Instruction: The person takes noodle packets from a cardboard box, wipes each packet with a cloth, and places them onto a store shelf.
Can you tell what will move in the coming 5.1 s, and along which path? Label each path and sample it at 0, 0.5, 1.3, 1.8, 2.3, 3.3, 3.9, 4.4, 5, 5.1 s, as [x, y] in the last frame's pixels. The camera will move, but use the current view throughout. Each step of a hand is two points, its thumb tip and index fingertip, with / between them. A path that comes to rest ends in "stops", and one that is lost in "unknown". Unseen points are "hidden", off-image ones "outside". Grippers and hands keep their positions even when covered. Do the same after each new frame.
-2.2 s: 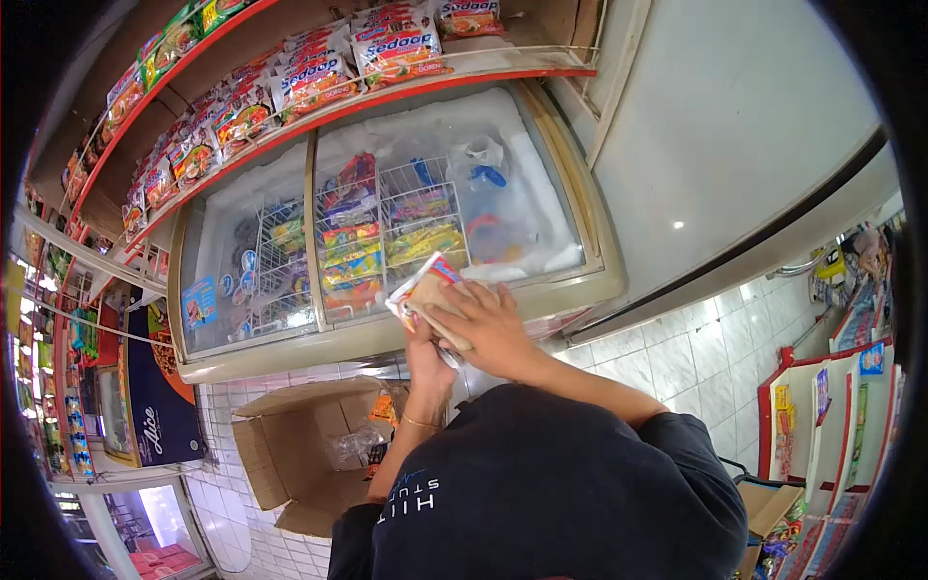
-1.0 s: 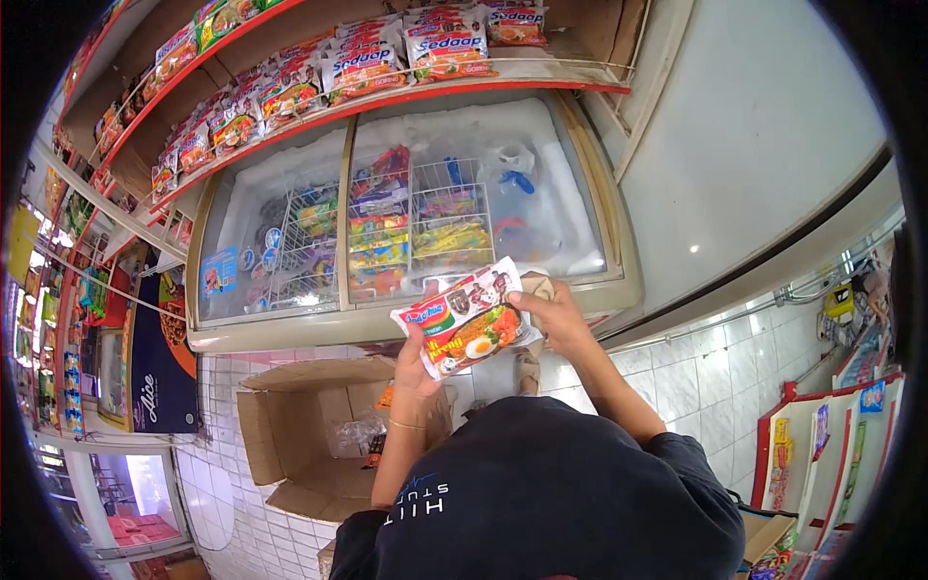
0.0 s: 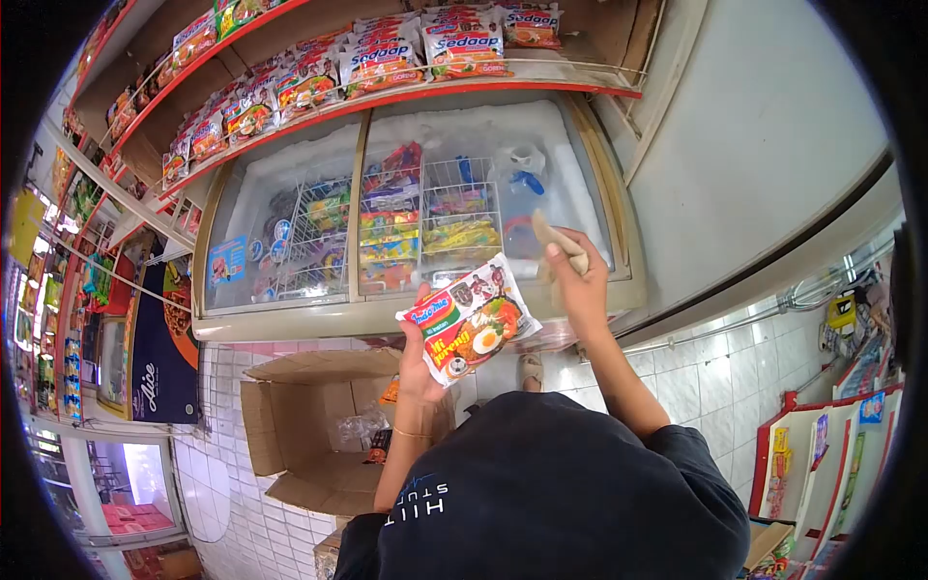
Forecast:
beige wiping cloth: [560, 246] [472, 280] [431, 344] [518, 312] [545, 187] [566, 41] [569, 31] [556, 157] [577, 226] [597, 249]
white Indomie noodle packet: [470, 318] [458, 331] [464, 313] [455, 338] [471, 307] [524, 35] [529, 29] stops
left hand: [401, 320]/[430, 286] [418, 330]/[452, 305] [404, 343]/[431, 315] [403, 345]/[434, 315] [455, 298]/[463, 275] [392, 310]/[391, 300] [347, 407]/[348, 399] [313, 448]/[320, 445] [373, 402]/[381, 403] [397, 399]/[404, 402]
right hand: [544, 251]/[546, 240] [469, 329]/[463, 289] [441, 396]/[429, 362] [513, 311]/[510, 298] [518, 291]/[488, 266] [546, 37]/[538, 21] [543, 5]/[545, 1] [585, 138]/[552, 138] [601, 217]/[575, 213] [619, 235]/[595, 230]

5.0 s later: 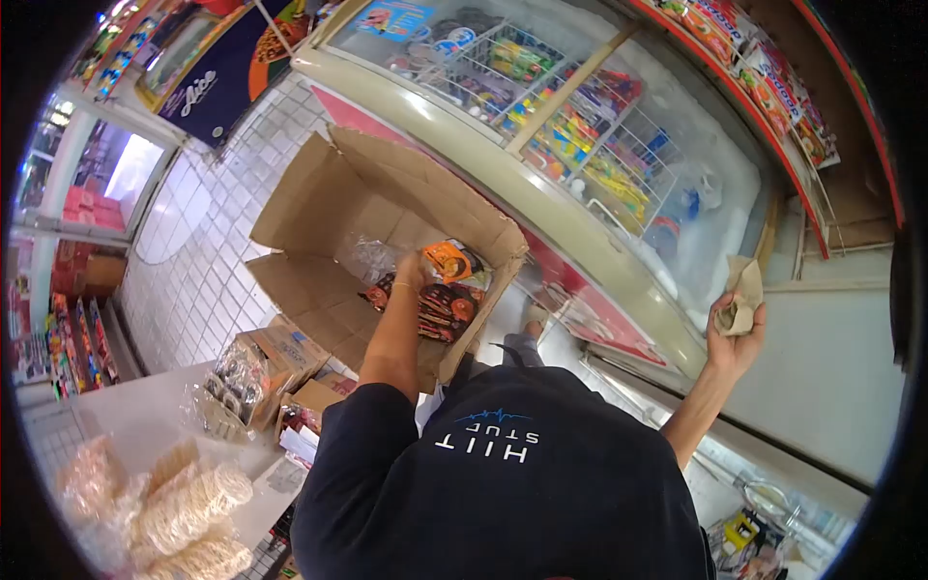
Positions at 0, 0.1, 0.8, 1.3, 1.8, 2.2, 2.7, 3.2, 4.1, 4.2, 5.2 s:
beige wiping cloth: [741, 296] [736, 325] [713, 312] [695, 309] [672, 301] [663, 321] [626, 288] [517, 235] [654, 303] [656, 302] [679, 306]
white Sedaap noodle packet: hidden hidden [462, 277] [465, 275] [463, 262] [471, 266] [420, 225] [507, 242] [613, 324] [610, 324] [619, 317]
orange noodle packet with dark edge: [451, 261] [451, 259] [365, 246] stops
left hand: [416, 247]/[420, 253] [440, 262]/[441, 269] [425, 259]/[426, 257] [455, 269]/[440, 263] [450, 267]/[435, 254] [470, 268]/[458, 261] [408, 229]/[408, 214] [508, 273]/[499, 216] [608, 260]/[609, 251] [599, 263]/[592, 271] [574, 250]/[583, 259]
right hand: [761, 310]/[749, 286] [758, 335]/[747, 312] [735, 312]/[722, 299] [715, 308]/[707, 302] [688, 298]/[683, 289] [685, 318]/[668, 309] [647, 279]/[637, 268] [532, 281]/[516, 242] [648, 314]/[632, 287] [642, 313]/[633, 286] [682, 304]/[670, 296]

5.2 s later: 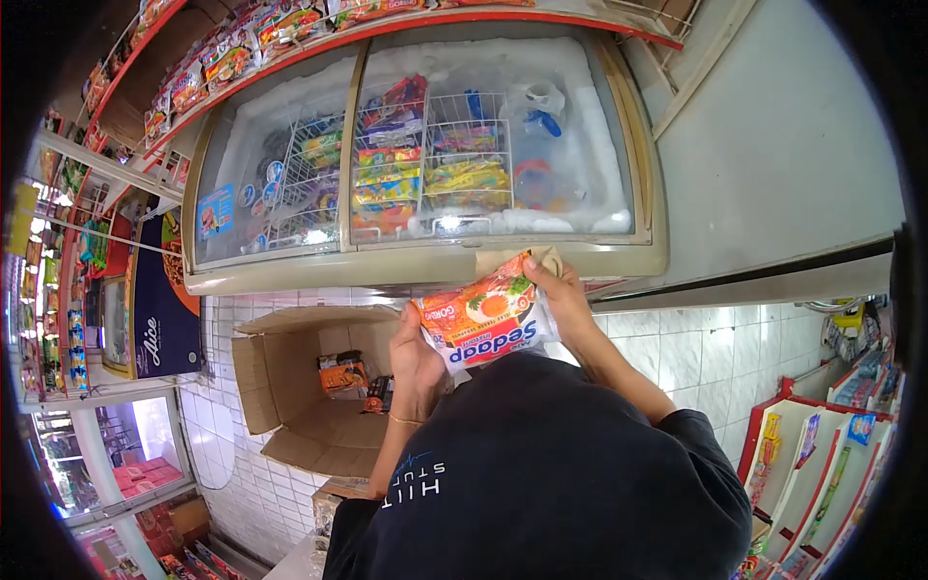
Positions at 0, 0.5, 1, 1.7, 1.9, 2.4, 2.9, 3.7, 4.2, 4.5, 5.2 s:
beige wiping cloth: [534, 262] [467, 222] [466, 285] [437, 304] [451, 314] [494, 288] [512, 284] [531, 253] [471, 338] [440, 385] [444, 288]
white Sedaap noodle packet: [486, 319] [478, 309] [459, 340] [415, 261] [418, 261] [410, 261] [422, 272] [445, 293] [433, 308] [407, 335] [412, 345]
left hand: [407, 303]/[423, 300] [477, 325]/[479, 287] [447, 344]/[446, 302] [382, 279]/[415, 258] [373, 278]/[399, 254] [395, 273]/[399, 251] [400, 291]/[407, 265] [376, 294]/[386, 292] [386, 274]/[401, 268] [370, 286]/[379, 281] [376, 293]/[385, 291]
right hand: [531, 260]/[520, 261] [460, 239]/[455, 232] [490, 323]/[470, 306] [463, 344]/[420, 327] [486, 333]/[451, 330] [471, 278]/[470, 264] [487, 274]/[488, 259] [501, 265]/[500, 241] [464, 342]/[469, 330] [452, 392]/[443, 382] [451, 307]/[439, 270]

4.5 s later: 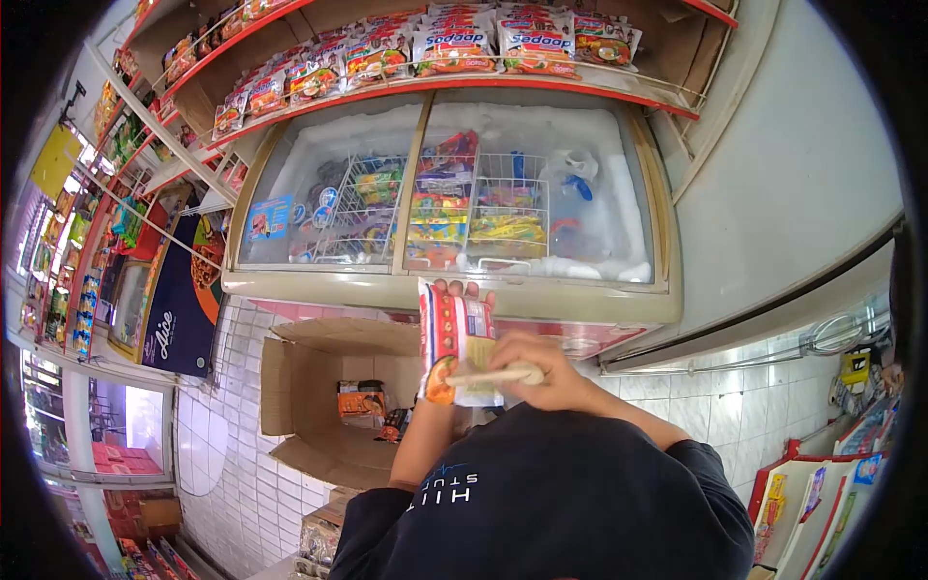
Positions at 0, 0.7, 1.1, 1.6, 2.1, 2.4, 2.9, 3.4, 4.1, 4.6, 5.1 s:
beige wiping cloth: [493, 376] [499, 301] [505, 351] [575, 306] [575, 289] [545, 285] [521, 317] [514, 320] [646, 47] [639, 52] [633, 56]
white Sedaap noodle packet: [458, 342] [461, 353] [447, 321] [498, 308] [507, 328] [497, 327] [474, 323] [486, 328] [619, 32] [607, 49] [605, 54]
left hand: [431, 294]/[441, 290] [434, 302]/[445, 300] [415, 290]/[428, 295] [433, 289]/[442, 296] [490, 345]/[493, 311] [497, 343]/[495, 314] [476, 346]/[473, 325] [496, 347]/[489, 312] [403, 292]/[403, 290] [418, 286]/[417, 286] [438, 280]/[439, 281]
right hand: [502, 384]/[497, 372] [503, 318]/[497, 284] [491, 359]/[481, 324] [548, 301]/[554, 289] [549, 298]/[549, 286] [543, 295]/[551, 255] [533, 331]/[524, 310] [518, 338]/[505, 299] [640, 38]/[640, 15] [617, 50]/[618, 35] [618, 57]/[595, 30]

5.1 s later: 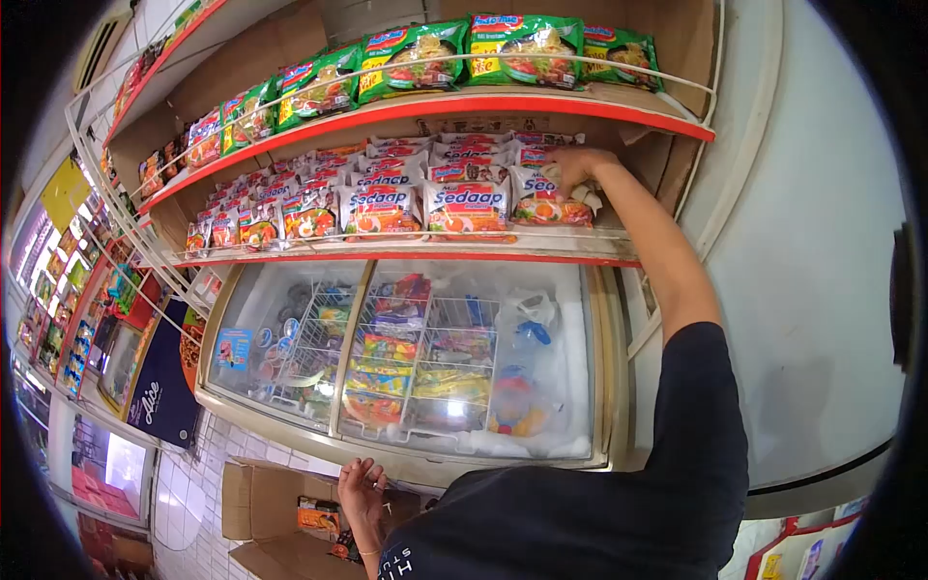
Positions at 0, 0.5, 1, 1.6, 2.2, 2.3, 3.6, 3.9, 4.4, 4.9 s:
beige wiping cloth: [586, 193] [580, 181] [581, 170] [576, 177] [582, 189] [577, 190] [483, 492] [477, 520] [418, 526] [391, 533]
black and orange spicy noodle packet: [344, 545] [344, 545] [344, 545] [344, 545] hidden hidden [356, 546] [352, 544] [311, 516] [368, 504]
left hand: [353, 463]/[356, 461] [346, 474]/[350, 471] [350, 480]/[355, 478] [357, 478]/[362, 474] [316, 520]/[320, 515] [310, 528]/[313, 523] [358, 527]/[360, 530] [378, 525]/[371, 532] [317, 514]/[313, 511] [376, 537]/[378, 530]
right hand: [564, 200]/[543, 162] [569, 191]/[550, 158] [567, 188]/[544, 165] [563, 190]/[554, 163] [565, 198]/[552, 161] [566, 203]/[553, 163] [479, 483]/[483, 472] [471, 517]/[483, 503] [417, 520]/[417, 515] [383, 507]/[372, 502]

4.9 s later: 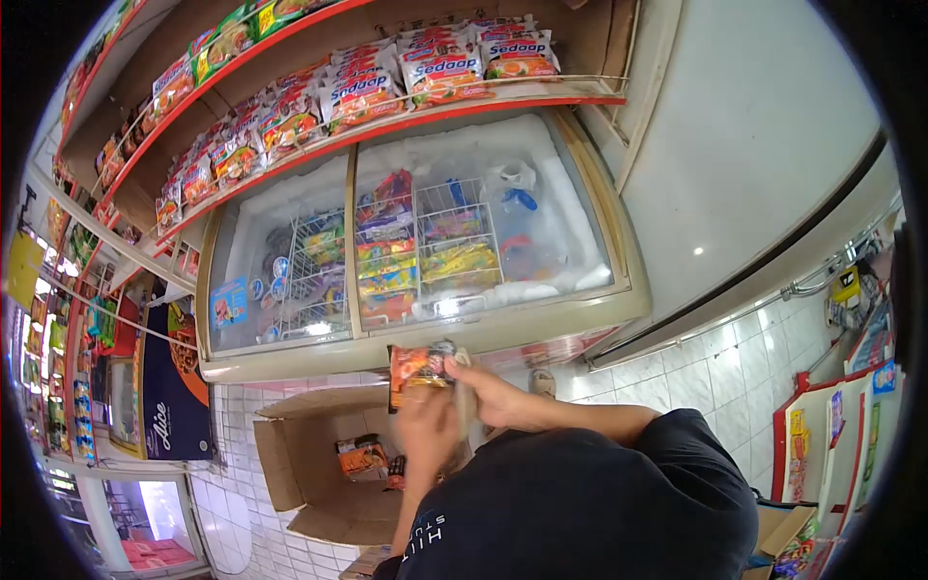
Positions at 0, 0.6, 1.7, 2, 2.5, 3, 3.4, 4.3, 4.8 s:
beige wiping cloth: [463, 391] [548, 322] [470, 327] [494, 364] [509, 304] [492, 375] [530, 383] [530, 348] [405, 361]
black and orange spicy noodle packet: [425, 376] [497, 364] [480, 379] [478, 394] [447, 357] [430, 351] [494, 343] [441, 359] [428, 402]
left hand: [446, 405]/[448, 394] [426, 344]/[442, 322] [489, 383]/[479, 355] [485, 398]/[486, 369] [397, 374]/[437, 343] [393, 372]/[419, 344] [456, 359]/[428, 340] [409, 376]/[435, 349] [397, 424]/[427, 400]
right hand: [447, 358]/[431, 366] [529, 318]/[512, 328] [502, 350]/[473, 328] [527, 386]/[492, 377] [506, 326]/[501, 295] [511, 398]/[492, 384] [520, 343]/[506, 330] [510, 364]/[502, 339] [417, 395]/[392, 364]

